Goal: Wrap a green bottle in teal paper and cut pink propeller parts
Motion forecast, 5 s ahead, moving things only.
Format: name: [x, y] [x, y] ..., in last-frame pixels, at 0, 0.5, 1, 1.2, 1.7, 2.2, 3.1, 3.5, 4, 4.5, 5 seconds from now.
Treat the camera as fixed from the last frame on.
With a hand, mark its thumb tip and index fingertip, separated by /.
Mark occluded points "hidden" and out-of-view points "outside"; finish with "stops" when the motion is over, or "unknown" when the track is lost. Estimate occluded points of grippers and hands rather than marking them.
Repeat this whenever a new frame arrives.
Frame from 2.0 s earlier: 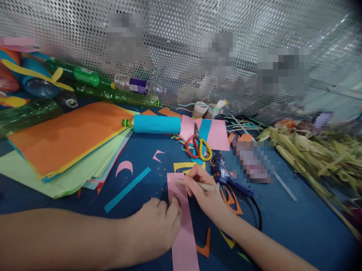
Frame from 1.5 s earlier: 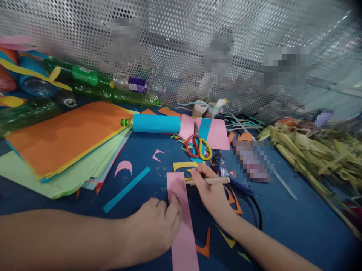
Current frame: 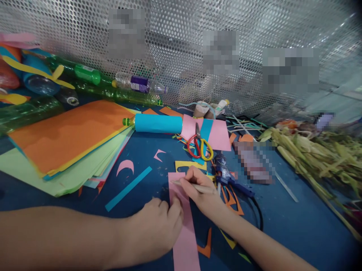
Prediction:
long pink paper strip: [185, 222] [185, 222] [185, 221] [194, 222] [192, 221] [186, 221] stops
beige pen: [196, 187] [195, 187] [205, 181] [205, 182] [201, 183] [199, 183] [196, 184] [198, 183] [199, 183] [203, 182] [206, 181]
left hand: [172, 224]/[179, 209] [172, 223]/[179, 208] [172, 224]/[180, 210] [171, 222]/[178, 207] [169, 229]/[184, 211] [167, 231]/[183, 208] [169, 229]/[183, 208] [169, 232]/[184, 209] stops
right hand: [182, 180]/[190, 186] [181, 180]/[189, 187] [194, 171]/[197, 178] [195, 170]/[197, 176] [190, 173]/[196, 183] [188, 174]/[194, 181] [185, 177]/[193, 184] [187, 175]/[194, 183] [190, 174]/[197, 182] [193, 173]/[202, 182] [197, 174]/[206, 181]

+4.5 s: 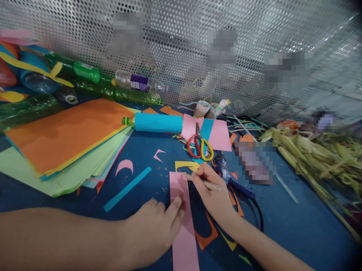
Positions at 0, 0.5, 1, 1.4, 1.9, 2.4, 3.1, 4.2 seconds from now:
long pink paper strip: [185, 223] [185, 223] [185, 223] [185, 223] [194, 222] [188, 214] [181, 220] [184, 227]
beige pen: [204, 183] [207, 182] [209, 183] [211, 183] [210, 180] [212, 178] [210, 179] [196, 184]
left hand: [166, 232]/[183, 210] [167, 233]/[183, 210] [167, 231]/[183, 210] [166, 233]/[182, 210] [184, 250]/[188, 216] [171, 252]/[177, 230] [185, 267]/[186, 220] [187, 259]/[178, 213]
right hand: [194, 174]/[203, 183] [197, 175]/[207, 182] [201, 178]/[210, 184] [202, 173]/[211, 182] [201, 169]/[204, 177] [204, 167]/[205, 175] [204, 168]/[200, 174] [184, 175]/[189, 180]

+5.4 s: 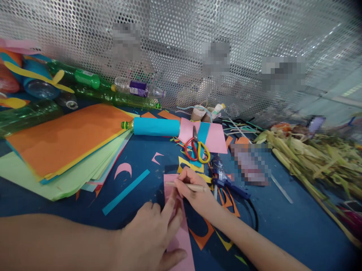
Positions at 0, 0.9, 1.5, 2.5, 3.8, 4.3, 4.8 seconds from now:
beige pen: [188, 186] [189, 186] [195, 185] [199, 187] [189, 186] [199, 172] [215, 186]
yellow paper scrap with oval cutout: [189, 166] [189, 166] [189, 166] [189, 166] [189, 166] [189, 161] [184, 174]
right hand: [176, 180]/[182, 187] [177, 179]/[184, 185] [185, 176]/[193, 184] [190, 179]/[199, 188] [176, 181]/[184, 188] [193, 163]/[192, 166] [200, 171]/[193, 169]

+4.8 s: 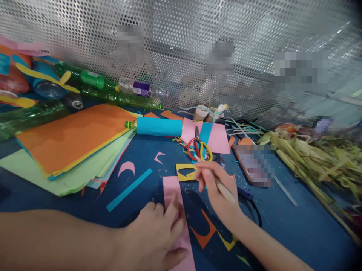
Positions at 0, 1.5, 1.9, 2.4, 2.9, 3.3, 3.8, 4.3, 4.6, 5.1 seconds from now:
beige pen: [218, 185] [225, 123] [201, 155] [191, 184] [188, 186] [190, 186] [191, 185] [194, 184] [195, 183] [198, 181]
yellow paper scrap with oval cutout: [187, 172] [221, 124] [215, 136] stops
right hand: [203, 170]/[196, 168] [221, 123]/[227, 115] [195, 143]/[187, 146] [177, 178]/[185, 185] [175, 180]/[183, 187] [174, 180]/[182, 187] [175, 177]/[183, 184] [179, 174]/[188, 183] [181, 173]/[190, 182] [186, 173]/[193, 182]

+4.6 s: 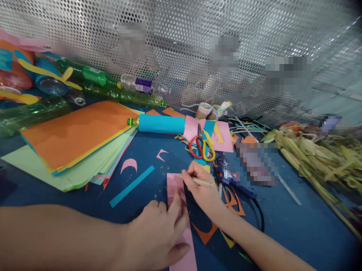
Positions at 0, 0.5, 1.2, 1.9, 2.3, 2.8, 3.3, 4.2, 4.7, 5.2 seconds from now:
beige pen: [198, 181] [201, 179] [205, 181] [214, 181] [211, 173] [212, 171] [191, 182] [196, 169] stops
clear pen cap: hidden hidden hidden hidden [181, 174] [174, 161] [169, 150] [172, 156] [175, 158] [175, 160]
left hand: [187, 248]/[186, 209] [187, 248]/[187, 209] [186, 247]/[187, 208] [183, 220]/[184, 201] [168, 176]/[180, 173] [174, 170]/[184, 170] [167, 148]/[167, 148] [169, 154]/[172, 152] [171, 155]/[173, 153] [172, 156]/[173, 155]
right hand: [184, 171]/[192, 180] [189, 171]/[196, 179] [193, 175]/[202, 182] [198, 167]/[201, 174] [206, 164]/[204, 169] [201, 163]/[201, 166] [184, 182]/[183, 177] [189, 166]/[187, 164] [191, 164]/[188, 161] [189, 166]/[187, 166]

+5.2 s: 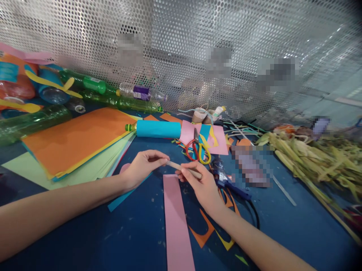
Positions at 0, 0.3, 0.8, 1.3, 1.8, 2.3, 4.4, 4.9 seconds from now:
long pink paper strip: [177, 222] [177, 222] [177, 222] [177, 222] [176, 221] [172, 197] [153, 182] [151, 184]
beige pen: [186, 169] [191, 165] [206, 152] [206, 147] stops
clear pen cap: [170, 163] [175, 154] [202, 140] stops
red and yellow scissors: [197, 148] [197, 148] [197, 148] [197, 148] [197, 148] [197, 148] [186, 174] [180, 177]
left hand: [167, 160]/[168, 159] [165, 158]/[167, 151] [168, 163]/[171, 164] [177, 205]/[172, 174] [173, 186]/[180, 170] [171, 163]/[167, 148] [169, 145]/[171, 150] [167, 146]/[171, 155]
right hand: [183, 169]/[182, 169] [190, 167]/[183, 162] [209, 154]/[210, 147] [222, 186]/[227, 181] [221, 162]/[222, 159] [209, 142]/[210, 135] [187, 176]/[173, 181] [177, 191]/[168, 176]

